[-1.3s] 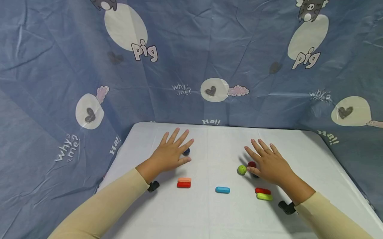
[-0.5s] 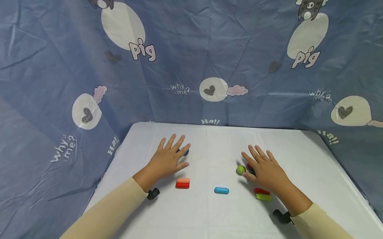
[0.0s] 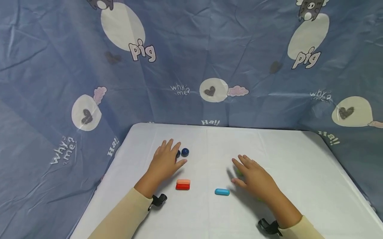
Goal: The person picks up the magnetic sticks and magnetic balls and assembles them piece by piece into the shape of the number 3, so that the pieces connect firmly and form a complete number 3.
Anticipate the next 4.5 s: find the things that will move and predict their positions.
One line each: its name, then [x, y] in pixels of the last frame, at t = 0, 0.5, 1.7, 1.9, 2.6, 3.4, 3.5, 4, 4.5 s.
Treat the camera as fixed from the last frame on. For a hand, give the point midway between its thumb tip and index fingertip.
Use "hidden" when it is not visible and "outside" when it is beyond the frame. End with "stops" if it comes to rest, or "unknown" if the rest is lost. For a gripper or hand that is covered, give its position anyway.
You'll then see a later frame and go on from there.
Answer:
red magnetic ball: hidden [172, 158] [173, 159] [173, 159] [173, 160] [179, 168] [180, 168] [188, 170] [195, 171]
light blue magnetic stick: [222, 192] [222, 192] [222, 192] [222, 192] [223, 188] [222, 180] [222, 179] [219, 173] [215, 173]
left hand: [179, 151] [172, 149] [170, 158] [170, 158] [170, 162] [177, 168] [178, 169] [186, 171] [193, 172]
right hand: [229, 171] [219, 182] [219, 194] [219, 194] [222, 190] [220, 181] [220, 180] [217, 175] [213, 174]

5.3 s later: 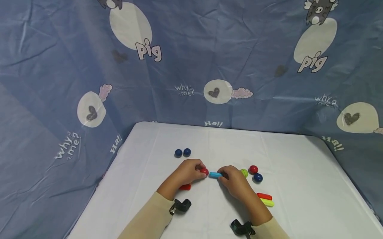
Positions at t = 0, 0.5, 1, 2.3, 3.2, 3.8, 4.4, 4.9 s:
dark blue magnetic ball: [258, 178] [258, 178] [258, 178] hidden [259, 177] [255, 171] [232, 172] [228, 174]
right hand: [213, 176] [214, 176] [218, 174] [252, 173] [254, 178] [250, 170] [228, 171] [223, 172]

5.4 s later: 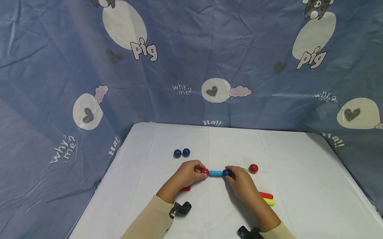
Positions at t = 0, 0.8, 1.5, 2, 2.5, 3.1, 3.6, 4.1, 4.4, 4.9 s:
red magnetic stick: [266, 195] [266, 195] [266, 195] [266, 195] [268, 196] [261, 184] [249, 170] [237, 166] [235, 166] [233, 165]
right hand: [221, 172] [229, 174] [260, 186] [264, 194] [264, 198] [258, 186] [246, 171] [234, 166] [232, 166] [230, 161]

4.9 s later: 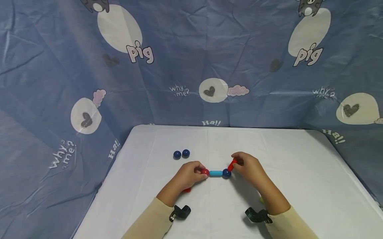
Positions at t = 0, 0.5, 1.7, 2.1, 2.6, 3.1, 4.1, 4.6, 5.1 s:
red magnetic ball: [254, 167] [254, 167] [254, 167] [254, 167] [254, 167] [253, 168] [253, 168] [248, 160] [236, 152]
left hand: [203, 173] [202, 173] [203, 174] [203, 173] [214, 169] [220, 173] stops
right hand: [229, 161] [224, 157] [223, 158] [244, 153] [250, 159] [250, 165] [249, 166] [244, 160] [232, 150]

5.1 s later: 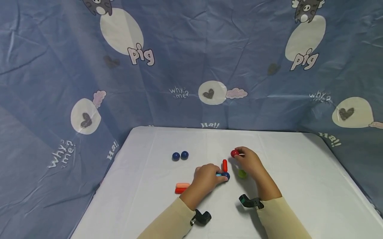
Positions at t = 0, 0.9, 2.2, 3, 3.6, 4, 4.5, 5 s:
red magnetic ball: [235, 153] [224, 155] stops
yellow-green magnetic stick: [264, 203] [264, 203] [264, 203] [264, 203] [266, 205] [264, 199] [261, 173] [246, 156]
right hand: [231, 152] [221, 154] [234, 161] [257, 207] [262, 207] [260, 201] [257, 176] [242, 157]

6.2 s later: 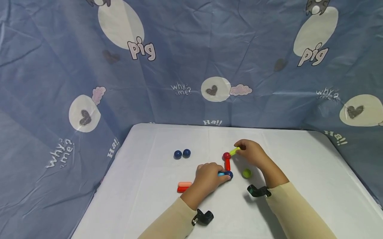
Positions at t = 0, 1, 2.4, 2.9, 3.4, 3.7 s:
yellow-green magnetic stick: [235, 151] [224, 147] stops
right hand: [231, 148] [219, 146] [235, 153] [240, 169] [242, 174] [242, 171]

